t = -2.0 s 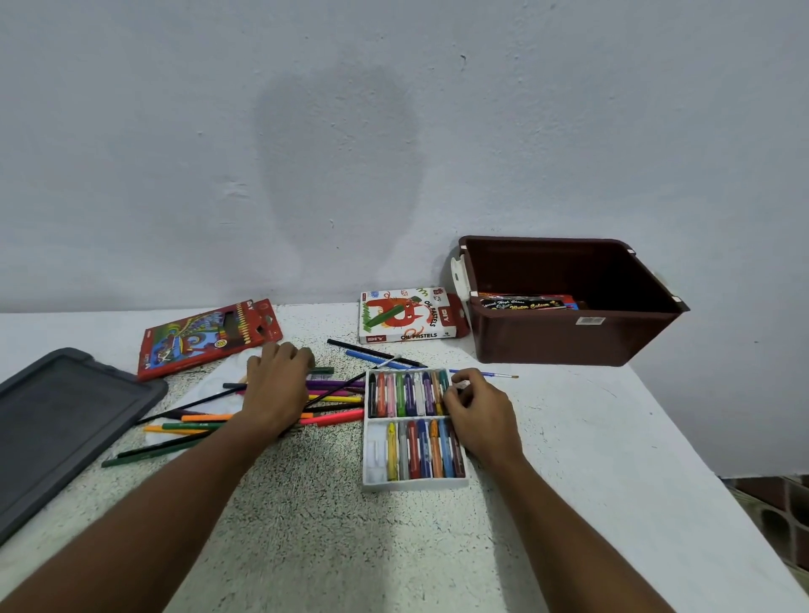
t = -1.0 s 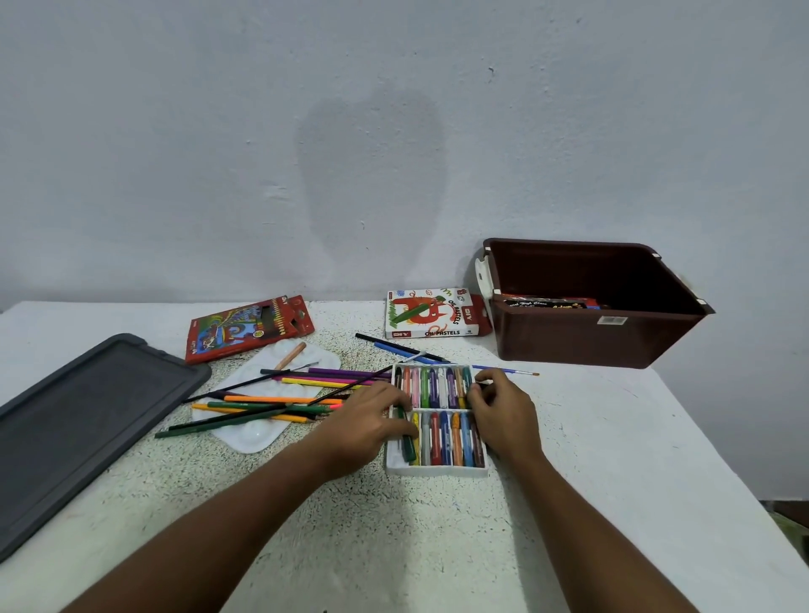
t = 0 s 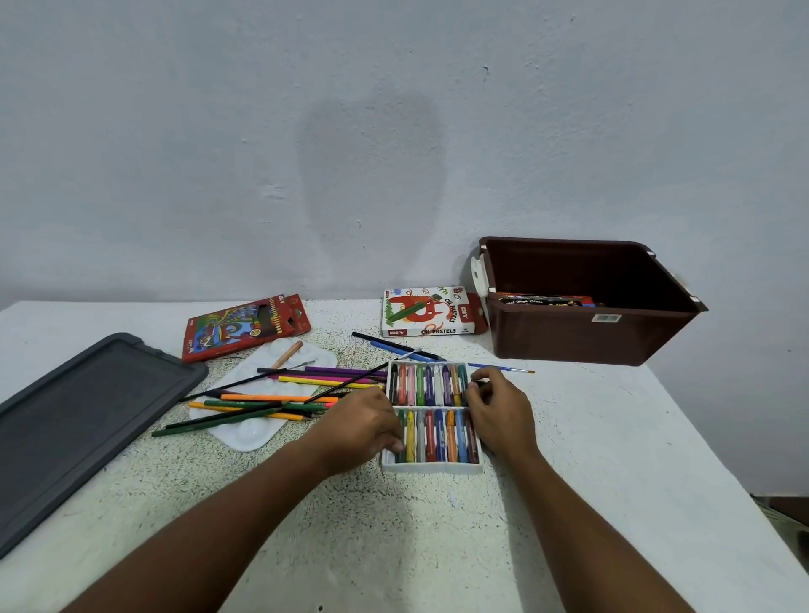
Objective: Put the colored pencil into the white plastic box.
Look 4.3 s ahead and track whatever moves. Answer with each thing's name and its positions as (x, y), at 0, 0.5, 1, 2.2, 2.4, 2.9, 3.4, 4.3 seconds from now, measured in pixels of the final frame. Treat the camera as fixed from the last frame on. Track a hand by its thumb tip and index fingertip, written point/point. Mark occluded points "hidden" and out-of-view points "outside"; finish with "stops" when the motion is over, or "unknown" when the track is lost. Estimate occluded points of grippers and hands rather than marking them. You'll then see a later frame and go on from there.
peach oil pastel: (287, 354) (291, 350) (294, 347) (339, 353) (378, 396) (389, 440) stops
left hand: (407, 442)/(402, 441) (305, 361)/(305, 356) (284, 354)/(280, 363) (322, 349)/(327, 347) (368, 376)/(379, 377) (385, 419)/(401, 419) (401, 435)/(398, 408) (414, 333)/(424, 302)

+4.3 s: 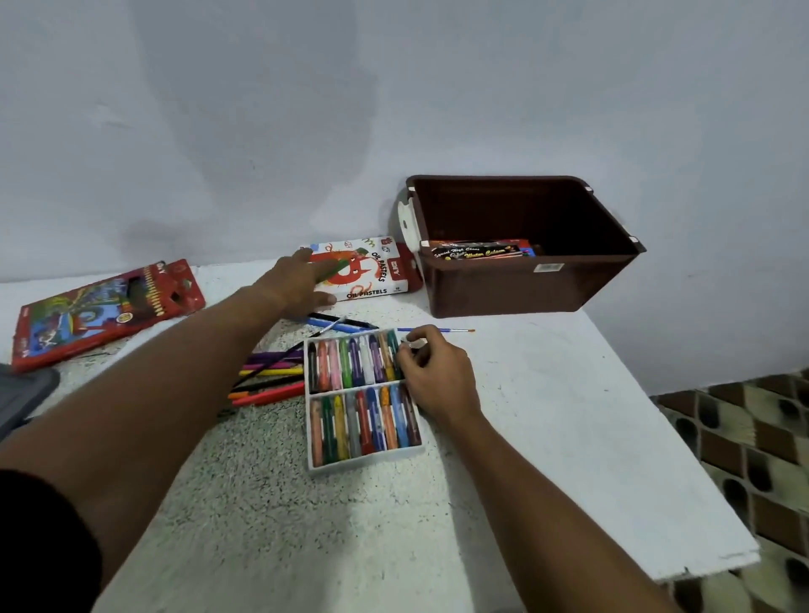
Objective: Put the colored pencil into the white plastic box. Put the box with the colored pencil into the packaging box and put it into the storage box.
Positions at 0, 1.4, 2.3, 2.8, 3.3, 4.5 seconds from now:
dark green oil pastel: (329, 430) (329, 430) (329, 430) (329, 430) (329, 430) (366, 341)
peach oil pastel: (317, 432) (317, 432) (317, 432) (317, 432) (317, 432) (353, 342)
white plastic tray of oil pastels: (362, 397) (362, 397) (362, 397) (362, 397) (362, 397) (409, 309)
white and red oil pastels box: (358, 269) (286, 316) (216, 365) (201, 389) (189, 406) (223, 421)
left hand: (336, 297)/(344, 257) (279, 381)/(262, 269) (247, 433)/(201, 262) (232, 457)/(196, 282) (211, 473)/(204, 326) (248, 494)/(245, 341)
right hand: (399, 343)/(407, 339) (364, 311)/(367, 298) (239, 362)/(238, 268) (228, 423)/(207, 371) (310, 348)/(308, 334) (447, 282)/(440, 276)

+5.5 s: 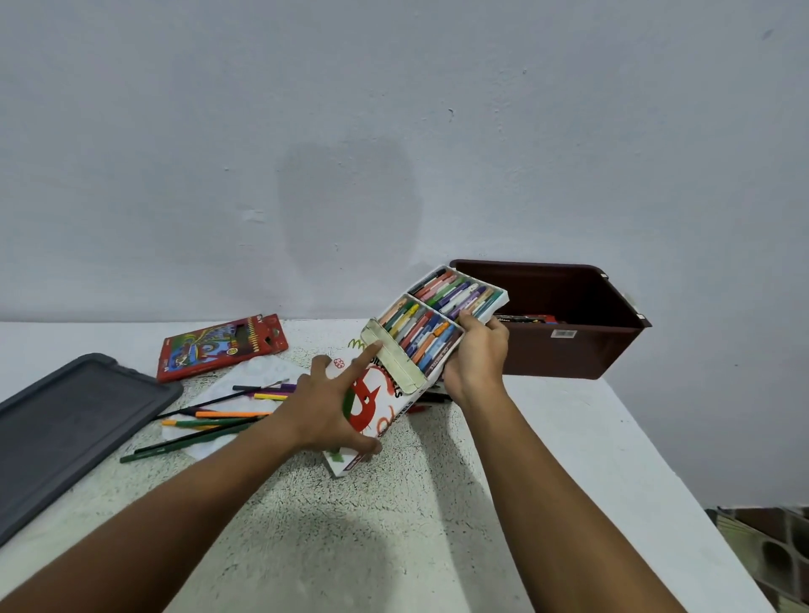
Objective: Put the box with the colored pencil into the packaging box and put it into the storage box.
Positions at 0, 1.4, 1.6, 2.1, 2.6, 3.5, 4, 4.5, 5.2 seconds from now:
white and red oil pastels box: (363, 398) (367, 348) (373, 342) (395, 321) (417, 297) (472, 283) (459, 281) (452, 283) (504, 256)
left hand: (382, 450)/(378, 341) (395, 402)/(357, 291) (395, 396)/(358, 280) (403, 384)/(369, 274) (417, 360)/(389, 254) (472, 337)/(476, 272) (465, 334)/(470, 255) (461, 340)/(455, 238) (465, 267)/(455, 258)
right hand: (457, 316)/(467, 313) (414, 313)/(408, 310) (417, 313)/(409, 317) (433, 292)/(437, 273) (438, 289)/(446, 278) (514, 285)/(514, 251) (486, 268)/(485, 247) (470, 270)/(482, 248) (544, 255)/(548, 249)

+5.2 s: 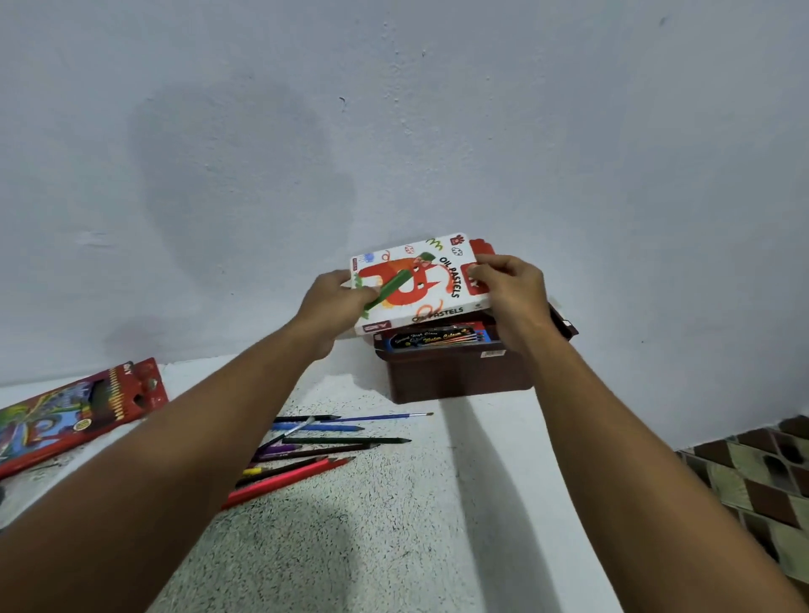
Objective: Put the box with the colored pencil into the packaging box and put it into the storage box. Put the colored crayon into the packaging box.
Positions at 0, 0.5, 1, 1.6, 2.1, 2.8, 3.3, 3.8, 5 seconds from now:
white and red oil pastels box: (420, 283) (442, 315) (444, 335) (426, 344) stops
red colored pencil box: (66, 417) (66, 417) (66, 417) (66, 417) (70, 416) (57, 406) (207, 408) (267, 542) (259, 600)
left hand: (379, 289)/(367, 276) (421, 321)/(408, 283) (421, 336)/(415, 331) (175, 390)/(192, 366) (83, 439)/(108, 389) (41, 442)/(39, 421) (174, 437)/(174, 431) outside/(193, 503) outside/(195, 569)
right hand: (467, 269)/(472, 261) (472, 322)/(492, 295) (466, 343)/(478, 325) (399, 300)/(416, 299) (299, 378)/(303, 362) (270, 416)/(277, 398) (249, 389)/(262, 385) (330, 536)/(326, 448) (346, 480)/(345, 456)

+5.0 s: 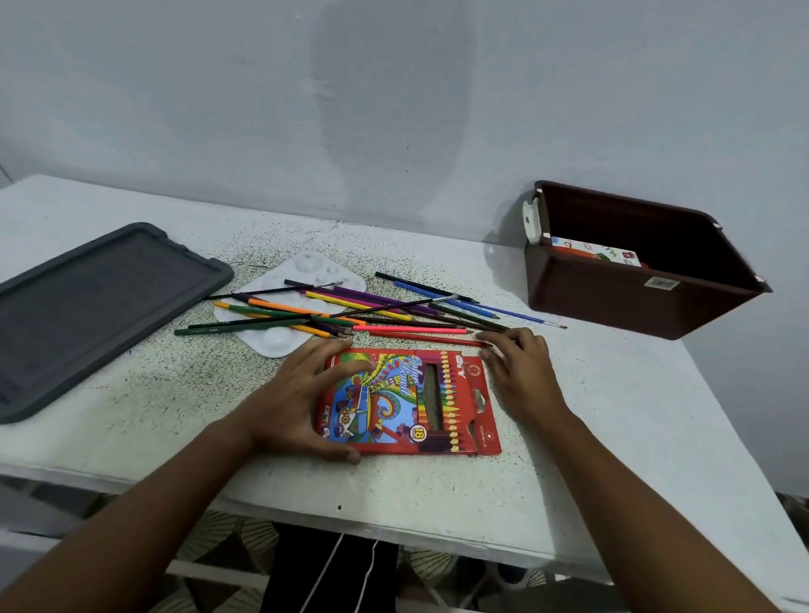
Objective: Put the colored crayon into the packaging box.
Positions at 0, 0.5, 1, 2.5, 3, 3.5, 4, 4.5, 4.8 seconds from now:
red pencil: (427, 339) (511, 359) (536, 375) hidden hidden hidden hidden hidden hidden
neon pink pencil: (411, 330) (411, 330) (411, 330) (410, 329) (409, 336) (512, 351) (485, 393) (473, 413) hidden
right hand: (482, 350)/(482, 333) (554, 365)/(545, 363) (598, 379)/(585, 375) (460, 335)/(456, 321) (457, 336)/(459, 328) (571, 356)/(563, 352) (530, 397)/(515, 390) (492, 410)/(480, 396) (492, 413)/(476, 400)

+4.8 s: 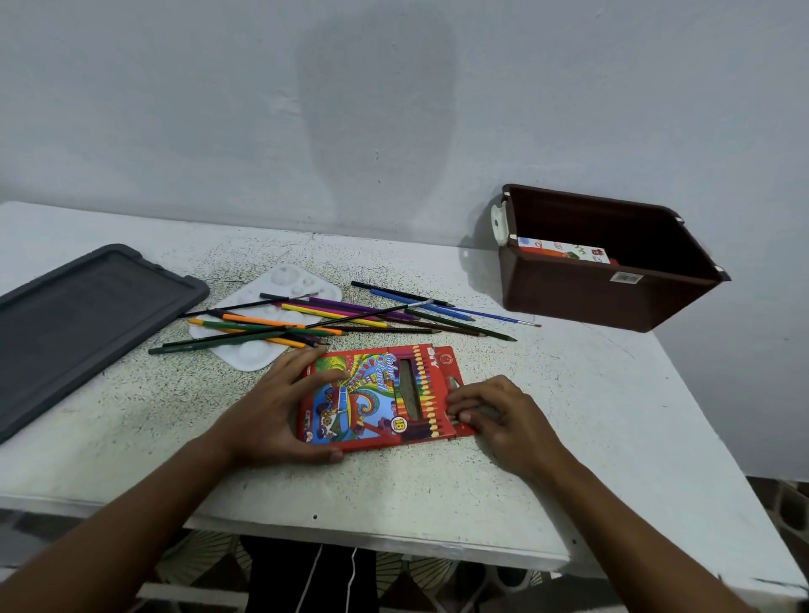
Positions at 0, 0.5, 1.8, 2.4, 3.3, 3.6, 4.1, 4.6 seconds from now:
dark green pencil: (461, 325) (457, 324) (506, 372) (440, 410) hidden hidden hidden hidden
dark brown pencil: (432, 325) (432, 325) (432, 325) (432, 325) (432, 325) (429, 326) (431, 329) (463, 330)
right hand: (467, 414)/(450, 401) (497, 349)/(486, 334) (563, 370)/(550, 368) (470, 407)/(452, 391) (466, 405)/(449, 393) (477, 348)/(470, 330) (475, 339)/(468, 331) (520, 343)/(508, 337)

